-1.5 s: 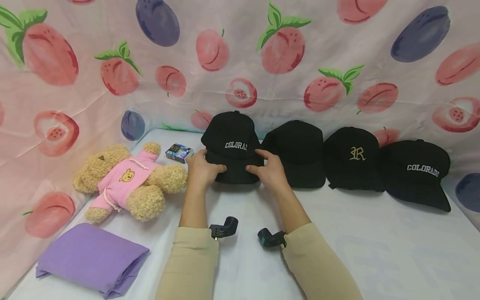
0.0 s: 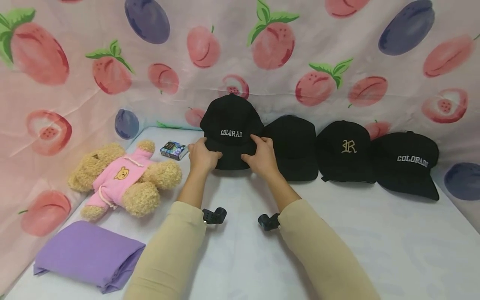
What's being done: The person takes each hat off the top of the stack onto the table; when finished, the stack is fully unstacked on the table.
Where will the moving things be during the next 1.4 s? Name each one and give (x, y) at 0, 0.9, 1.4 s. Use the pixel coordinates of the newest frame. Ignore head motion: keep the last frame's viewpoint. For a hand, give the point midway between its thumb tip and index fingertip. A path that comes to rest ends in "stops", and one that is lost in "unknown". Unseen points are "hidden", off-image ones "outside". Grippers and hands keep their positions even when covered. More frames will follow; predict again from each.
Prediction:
black cap with white COLORADO lettering: (231, 132) (229, 140) (228, 143)
left hand: (215, 145) (214, 153) (212, 157)
right hand: (248, 144) (246, 152) (245, 155)

